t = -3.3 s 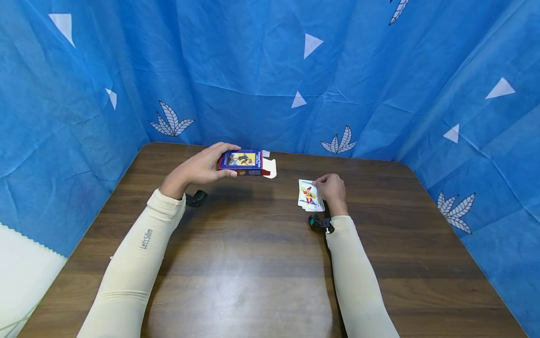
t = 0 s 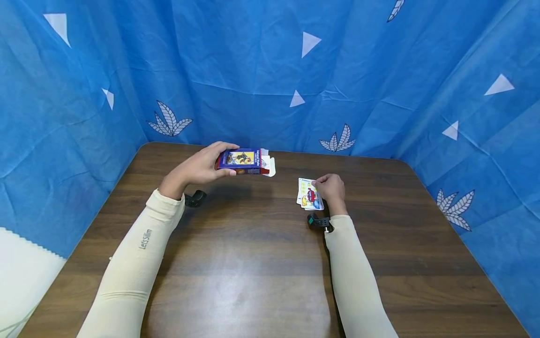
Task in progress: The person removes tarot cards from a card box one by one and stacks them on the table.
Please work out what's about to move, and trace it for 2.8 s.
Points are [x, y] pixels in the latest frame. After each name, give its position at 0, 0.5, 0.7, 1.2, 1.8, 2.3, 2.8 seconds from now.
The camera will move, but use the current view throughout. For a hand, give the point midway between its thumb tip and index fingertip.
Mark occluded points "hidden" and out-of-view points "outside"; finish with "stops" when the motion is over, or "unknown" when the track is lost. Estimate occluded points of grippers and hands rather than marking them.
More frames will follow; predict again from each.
tarot card with gray, purple and orange picture: hidden hidden hidden [268, 162] [289, 148] [304, 181] hidden
right hand: [316, 183] [281, 164] [273, 170] [275, 173] [308, 152] [315, 166] unknown

